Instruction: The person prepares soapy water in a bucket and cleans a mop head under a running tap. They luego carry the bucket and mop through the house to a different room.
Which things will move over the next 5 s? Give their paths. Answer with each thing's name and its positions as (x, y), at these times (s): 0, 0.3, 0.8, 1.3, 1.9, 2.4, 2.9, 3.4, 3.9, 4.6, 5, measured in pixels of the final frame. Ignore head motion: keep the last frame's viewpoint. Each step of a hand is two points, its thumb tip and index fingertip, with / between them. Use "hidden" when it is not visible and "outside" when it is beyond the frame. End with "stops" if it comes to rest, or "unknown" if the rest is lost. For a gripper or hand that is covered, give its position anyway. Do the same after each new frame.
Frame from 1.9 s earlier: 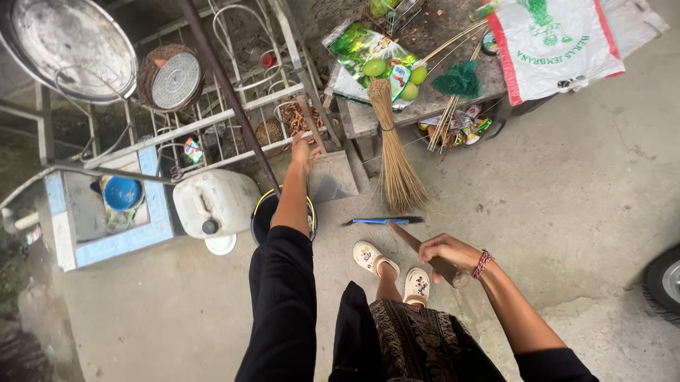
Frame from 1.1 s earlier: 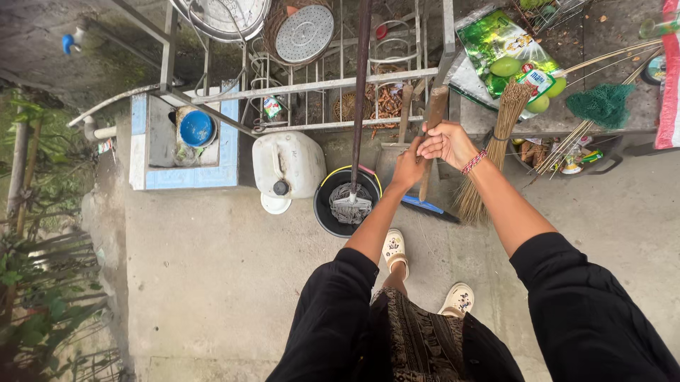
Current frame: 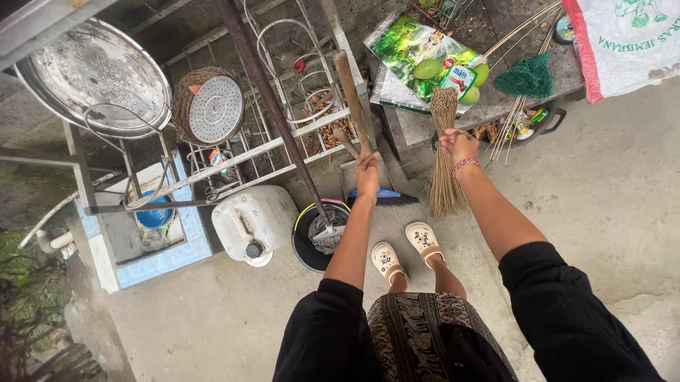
blue broom with wooden handle: (364, 149) (375, 168) stops
green and white Mama soap pouch: (458, 81) (458, 81) (462, 77) (387, 119) (277, 244) (285, 253) (287, 272) (218, 364) outside outside outside
black bucket with yellow handle: (322, 236) (322, 236) (322, 236) (322, 236) (322, 236) (322, 236) (311, 243) (279, 336) outside outside outside
string mop with dark wooden handle: (278, 122) (278, 122) (278, 122) (278, 122) (278, 122) (278, 122) (304, 214) outside outside outside outside
left hand: (372, 154)/(373, 148) (316, 173)/(315, 168) (298, 176)/(300, 170) (398, 141)/(354, 114) (274, 249)/(274, 245) (281, 257)/(285, 255) (285, 271)/(286, 267) (213, 360)/(214, 352) outside outside outside
right hand: (452, 135)/(445, 130) (465, 108)/(460, 108) (467, 76)/(476, 73) (402, 107)/(402, 101) (325, 193)/(331, 184) (326, 210)/(324, 203) (316, 242)/(319, 239) (254, 316)/(254, 313) (170, 356)/(162, 353) (31, 242)/(42, 253) (21, 187)/(37, 194)

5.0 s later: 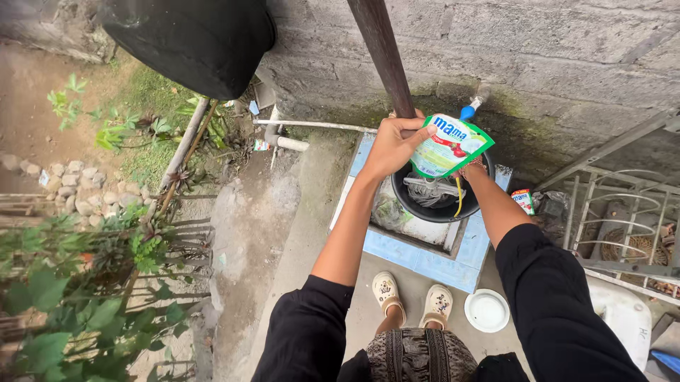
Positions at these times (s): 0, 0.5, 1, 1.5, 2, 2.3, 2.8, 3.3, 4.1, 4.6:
green and white Mama soap pouch: (447, 145) (437, 128) (450, 129) (445, 111) (446, 110) (440, 115) (428, 149) (422, 151) (448, 157) (444, 168)
black bucket with yellow handle: (441, 186) (439, 159) (467, 140) (467, 140) (467, 140) (441, 143) (429, 165) (430, 176) (420, 175) (420, 175)
string mop with dark wooden handle: (393, 80) (398, 53) (415, 47) (405, 44) (406, 50) (403, 62) (390, 82) (382, 84) (438, 85) (482, 97)
blue tap handle: (467, 112) (467, 112) (471, 106) (471, 100) stops
left hand: (434, 130)/(437, 130) (428, 113)/(430, 114) (443, 113)/(447, 111) (435, 93)/(436, 94) (435, 94)/(437, 94) (429, 100)/(431, 96) (419, 138)/(419, 135) (412, 141)/(413, 137) (443, 145)/(446, 141) (433, 165)/(435, 163)
right hand: (454, 134)/(451, 147) (455, 124)/(465, 130) (475, 120)/(471, 118) (466, 120)/(472, 101) (464, 113)/(475, 97) (455, 137)/(473, 130) (440, 157)/(437, 153) (453, 189)/(466, 179) (452, 126)/(439, 101) (450, 137)/(455, 125)

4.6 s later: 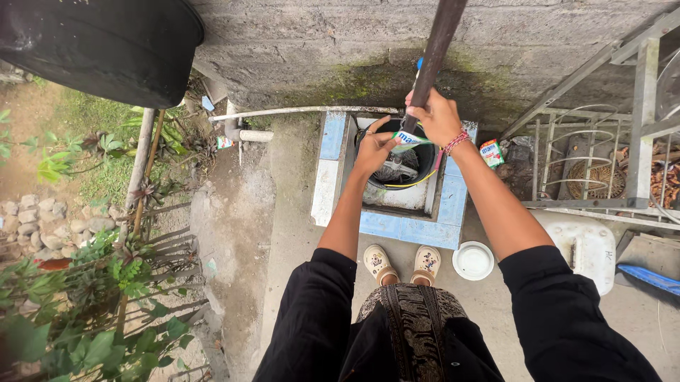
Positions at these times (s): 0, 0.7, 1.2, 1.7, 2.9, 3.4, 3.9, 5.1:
green and white Mama soap pouch: (408, 141) (360, 176) (357, 182) (352, 180) (352, 183) (348, 186) (349, 181) (355, 176)
string mop with dark wooden handle: (429, 69) (417, 103) (401, 92) (378, 92) (363, 81) (395, 89) (425, 82) (469, 91)
left hand: (397, 140)/(399, 137) (349, 175)/(350, 172) (346, 184)/(346, 181) (340, 182)/(341, 179) (341, 183)/(343, 181) (336, 186)/(338, 183) (337, 182)/(339, 179) (344, 177)/(346, 174)
right hand: (407, 112)/(410, 99) (398, 128)/(402, 113) (404, 79)/(408, 63) (386, 63)/(393, 51) (365, 52)/(369, 51) (383, 101)/(394, 80) (432, 68)/(451, 47) (476, 86)/(523, 56)

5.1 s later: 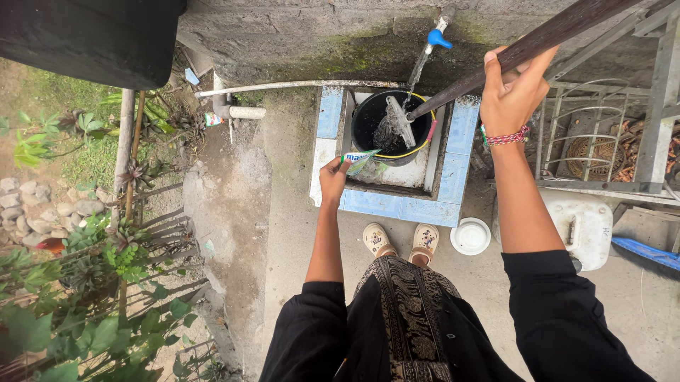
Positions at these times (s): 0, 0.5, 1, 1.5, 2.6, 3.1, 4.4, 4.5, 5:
green and white Mama soap pouch: (359, 160) (365, 148) (367, 140) (368, 143) (408, 130) (399, 109) (372, 113) (370, 116) (364, 118)
black bucket with yellow handle: (393, 127) (393, 127) (393, 127) (393, 127) (393, 127) (393, 127) (426, 140) (435, 145) (461, 168)
string mop with dark wooden handle: (489, 72) (516, 36) (497, 13) (498, 16) (411, 52) (309, 77) (302, 108) stops
left hand: (348, 162)/(349, 158) (356, 148)/(358, 145) (357, 140)/(358, 137) (359, 143)/(360, 140) (400, 130)/(399, 123) (386, 108)/(384, 102) (356, 115)/(355, 108) stops
right hand: (496, 66)/(552, 33) (476, 59)/(509, 31) (456, 62)/(480, 29) (455, 65)/(481, 29) (404, 80)/(410, 34) (457, 108)/(448, 114) (421, 125)/(432, 105) (422, 125)/(432, 107) (438, 130)/(454, 110)

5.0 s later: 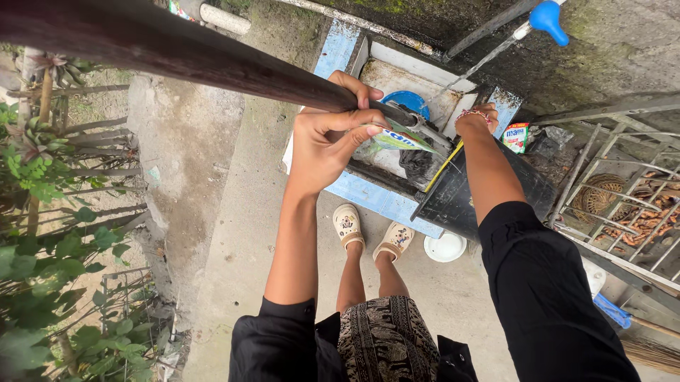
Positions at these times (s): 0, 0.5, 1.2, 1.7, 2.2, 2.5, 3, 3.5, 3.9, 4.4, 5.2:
green and white Mama soap pouch: (397, 139) (417, 117) (329, 79) (295, 93) (299, 109) (291, 116) (300, 116) (303, 105) (302, 104) (307, 116) (327, 139)
black bucket with yellow handle: (473, 186) (447, 145) (426, 100) (424, 108) (415, 128) (449, 166) (469, 189) (428, 125) (420, 105) (423, 102) (410, 111)
string mop with dark wooden handle: (287, 83) (287, 53) (150, 15) (126, 39) (123, 56) (130, 73) (141, 64) (148, 54) (138, 53) (143, 64) (195, 106)
left hand: (385, 133)/(387, 119) (381, 105)/(379, 87) (293, 59)/(283, 41) (257, 72)/(246, 55) (261, 90)/(249, 74) (256, 100)/(245, 85) (268, 103)/(255, 84) (271, 88)/(259, 72) (270, 88)/(256, 71) (276, 100)/(265, 84) (296, 132)/(283, 110)
right hand: (463, 129)/(490, 110) (481, 124)/(509, 102) (440, 140)/(464, 139) (455, 132)/(472, 128) (465, 120)/(492, 120) (472, 110)/(506, 95) (469, 120)/(495, 94) (462, 147)/(481, 146) (440, 145)/(453, 145) (434, 145)/(447, 144) (410, 146)/(411, 156)

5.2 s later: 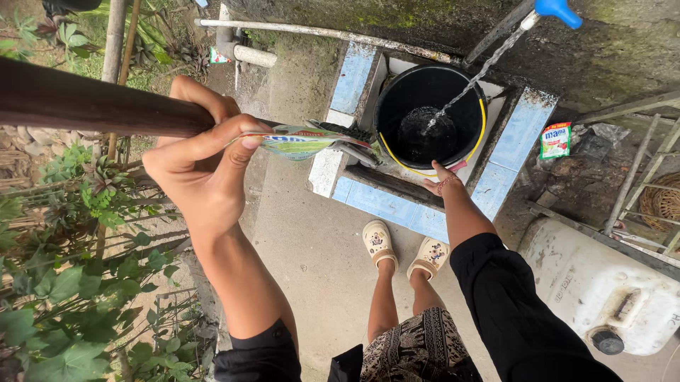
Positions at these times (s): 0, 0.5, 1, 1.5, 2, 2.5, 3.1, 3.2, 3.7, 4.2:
green and white Mama soap pouch: (303, 141) (374, 123) (484, 142) (476, 119) (479, 111) (487, 110) (492, 103) (493, 100) (492, 110) (485, 106)
black bucket with yellow handle: (430, 120) (436, 142) stops
string mop with dark wooden handle: (170, 117) (255, 78) (352, 103) (363, 110) (371, 109) (371, 113) (370, 117) (369, 117) (364, 116) (354, 117)
left hand: (272, 136)/(256, 116) (347, 125)/(338, 109) (419, 166)/(410, 154) (423, 168)/(410, 177) (429, 170)/(419, 155) (430, 170)/(420, 155) (430, 170)/(419, 155) (429, 171)/(419, 156) (426, 169)/(416, 155) (417, 168)/(407, 154)
right hand: (433, 155)/(435, 165) (394, 138)/(379, 104) (481, 151)/(489, 131) (472, 135)/(483, 118) (478, 120)/(503, 111) (493, 112)/(504, 109) (502, 102)/(509, 99) (503, 100)/(510, 100) (483, 104)/(492, 103) (475, 109)/(475, 111)

